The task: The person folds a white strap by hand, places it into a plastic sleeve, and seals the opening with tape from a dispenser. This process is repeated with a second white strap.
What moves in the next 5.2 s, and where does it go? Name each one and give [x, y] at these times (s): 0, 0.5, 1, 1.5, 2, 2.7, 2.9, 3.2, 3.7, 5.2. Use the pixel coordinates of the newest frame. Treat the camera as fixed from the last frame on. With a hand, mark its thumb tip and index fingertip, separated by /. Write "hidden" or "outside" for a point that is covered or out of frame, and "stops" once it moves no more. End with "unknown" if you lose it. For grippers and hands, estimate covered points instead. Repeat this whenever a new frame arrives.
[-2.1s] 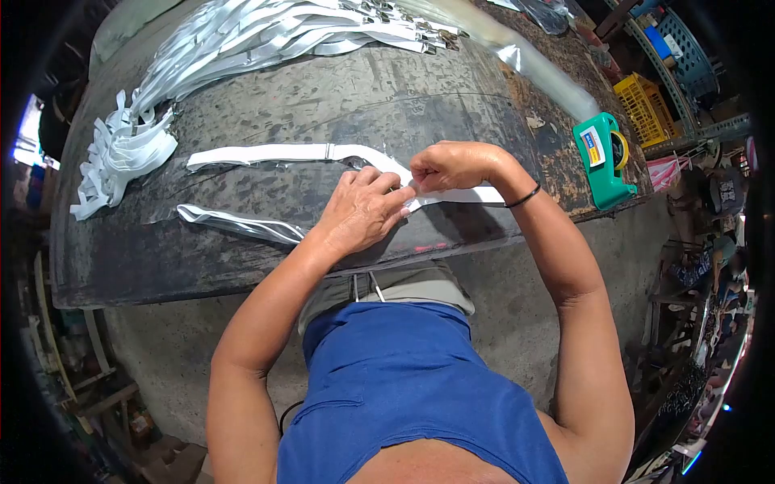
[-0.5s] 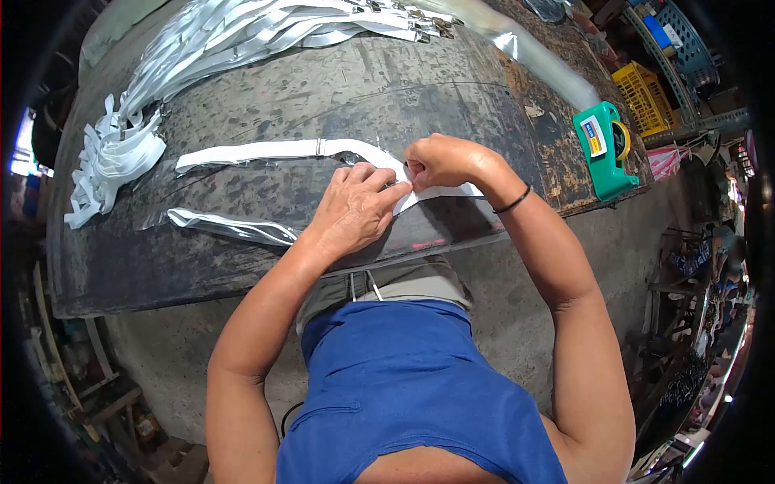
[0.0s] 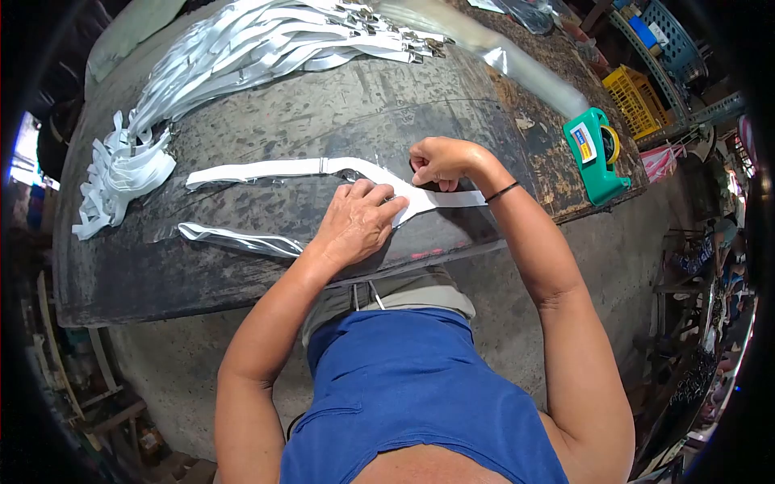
white Y-shaped suspenders: [409, 195] [414, 196] [413, 193] [416, 194] [478, 140] [472, 143] [469, 145] [466, 143] [466, 141] [473, 142]
clear plastic sleeve: [264, 244] [264, 244] [264, 244] [274, 242] [346, 200] [336, 211] [336, 212] [322, 214] stops
left hand: [385, 221]/[405, 202] [389, 221]/[406, 197] [412, 237]/[414, 198] [382, 241]/[388, 195] [325, 221]/[328, 187] [327, 255]/[300, 209] [334, 260]/[312, 213] [321, 256]/[295, 212] [259, 270]/[236, 233] [178, 268]/[171, 282]
right hand: [414, 188]/[425, 175] [428, 168]/[434, 169] [446, 193]/[452, 184] [440, 203]/[444, 181] [490, 159]/[496, 133] [365, 237]/[359, 181] [360, 241]/[352, 191] [339, 244]/[332, 192] [357, 235]/[363, 178] [360, 231]/[364, 176]

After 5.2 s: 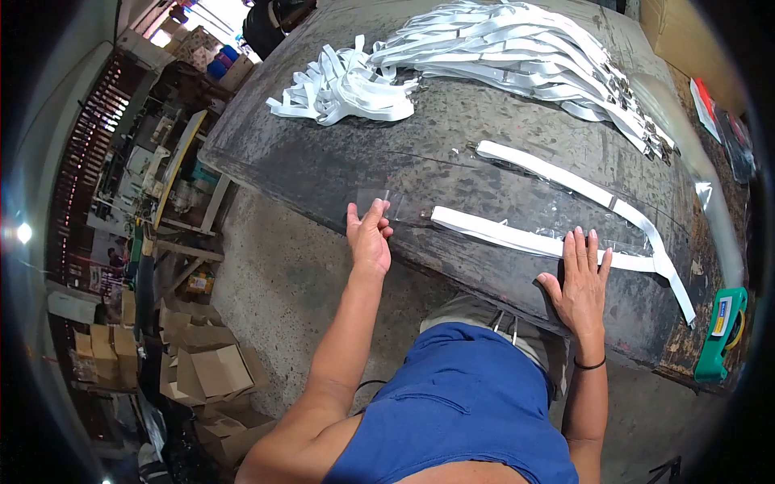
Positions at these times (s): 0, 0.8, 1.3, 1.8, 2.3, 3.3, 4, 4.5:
clear plastic sleeve: [515, 237] [530, 241] [533, 243] [530, 240] [536, 240] [521, 240] [538, 243] [534, 242]
left hand: [376, 198]/[353, 202] [474, 230]/[473, 210] [487, 240]/[486, 215] [500, 257]/[484, 216] [500, 271]/[484, 216] [425, 214]/[418, 183] [472, 241]/[475, 225] [478, 254]/[479, 233]

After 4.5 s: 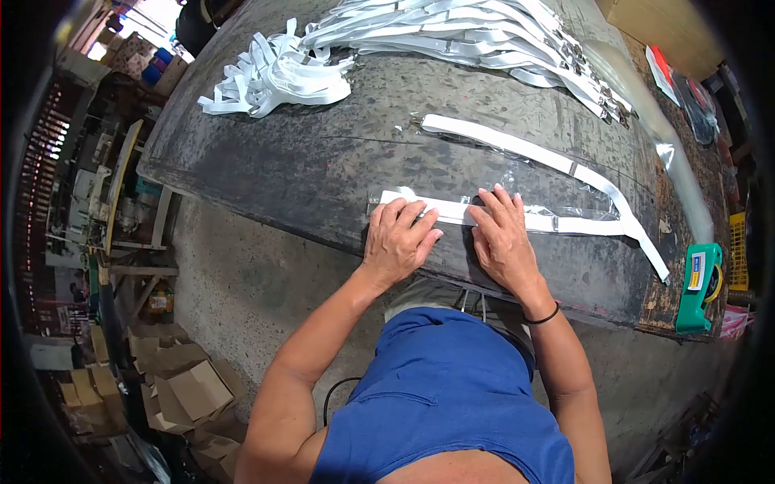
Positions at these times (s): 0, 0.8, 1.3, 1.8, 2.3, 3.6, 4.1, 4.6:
white Y-shaped suspenders: [630, 225] [629, 224] [628, 224] [629, 225] [630, 226] [613, 214] stops
clear plastic sleeve: [494, 217] [496, 216] [493, 216] [497, 216] [500, 216] [521, 214] stops
piece of clear tape: hidden hidden hidden hidden hidden [709, 317] [702, 331] [702, 334]
left hand: [436, 236]/[434, 213] [436, 235]/[437, 213] [428, 232]/[436, 212] [426, 230]/[436, 212] [424, 231]/[433, 214] [414, 221]/[424, 206] stops
right hand: [479, 231]/[473, 208] [474, 235]/[466, 210] [483, 229]/[473, 203] [483, 230]/[471, 207] [547, 265]/[550, 248] [711, 319]/[711, 322] [708, 330]/[708, 328] [701, 337]/[710, 330]

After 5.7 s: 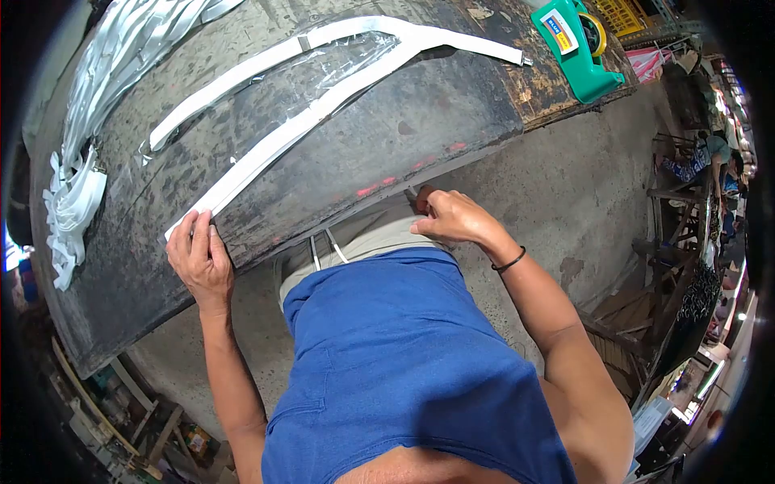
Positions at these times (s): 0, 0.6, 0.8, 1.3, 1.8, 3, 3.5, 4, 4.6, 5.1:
white Y-shaped suspenders: [418, 38] [415, 38] [413, 38] [395, 40] [390, 40] [385, 42] [383, 42] [383, 42] [394, 40] [392, 34]
clear plastic sleeve: [288, 131] [286, 133] [286, 131] [259, 161] [260, 164] [261, 171] [251, 172] [259, 161] [262, 156] [252, 165]
piece of clear tape: [413, 201] [421, 212] [417, 207] [208, 198] [199, 200] [206, 203] hidden hidden hidden hidden
left hand: [209, 230]/[205, 209] [209, 230]/[205, 210] [209, 230]/[204, 210] [212, 235]/[202, 217] [213, 234]/[203, 219] [212, 237]/[206, 225] [213, 237]/[201, 218] [211, 241]/[196, 219] [210, 241]/[198, 221] [119, 194]/[105, 191]
right hand: [415, 225]/[429, 213] [422, 222]/[425, 230] [422, 217]/[426, 222] [216, 195]/[220, 184] [207, 195]/[214, 188] [211, 200]/[218, 189] [215, 193]/[177, 155] [217, 257]/[177, 191] [244, 245]/[214, 193] [329, 122]/[310, 60]

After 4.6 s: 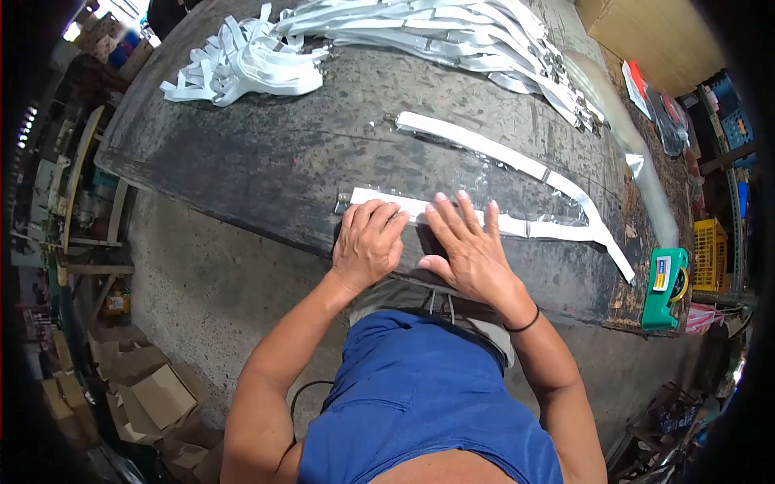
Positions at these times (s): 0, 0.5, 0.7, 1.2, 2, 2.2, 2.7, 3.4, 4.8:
left hand: [394, 234]/[403, 214] [339, 116]/[325, 97] [302, 101]/[291, 102] [381, 98]/[376, 94] [384, 123]/[360, 115] [346, 119]/[329, 110] [324, 100]/[318, 105] [451, 125]/[448, 122] [441, 157]/[451, 136]
right hand: [423, 264]/[434, 211] [541, 246]/[562, 205] [569, 253]/[590, 222] [577, 258]/[595, 238] [411, 167]/[430, 125] [411, 169]/[430, 126] [412, 170]/[429, 126] [418, 171]/[429, 131] [480, 190]/[488, 151]

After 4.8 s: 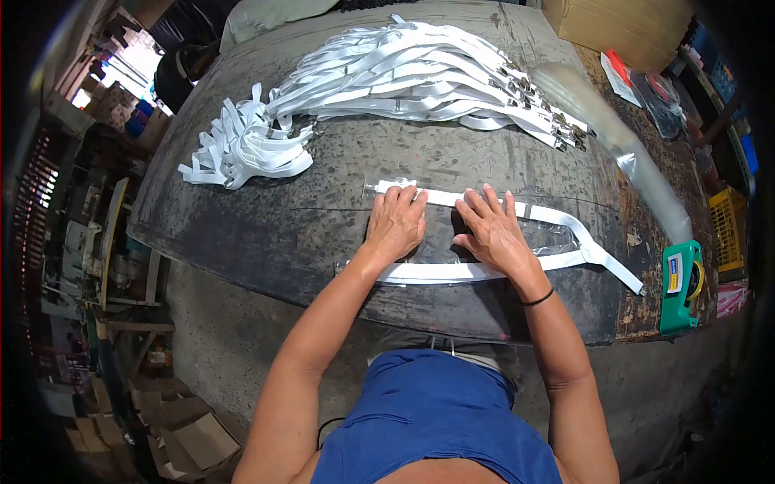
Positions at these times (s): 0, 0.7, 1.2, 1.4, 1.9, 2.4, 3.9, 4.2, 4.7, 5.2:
white Y-shaped suspenders: [591, 252] [592, 252] [591, 252] [591, 252] [583, 248] [576, 244] [577, 239] [582, 240] stops
piece of clear tape: hidden hidden hidden hidden hidden hidden [684, 337] [546, 369] [517, 353] [520, 360]
right hand: [459, 240]/[460, 202] [444, 231]/[439, 193] [443, 232]/[438, 195] [453, 238]/[448, 197] [710, 297]/[708, 293] [694, 307]/[690, 312] [677, 345]/[687, 334] [549, 377]/[553, 368] [510, 371]/[520, 366] [520, 370]/[515, 377]

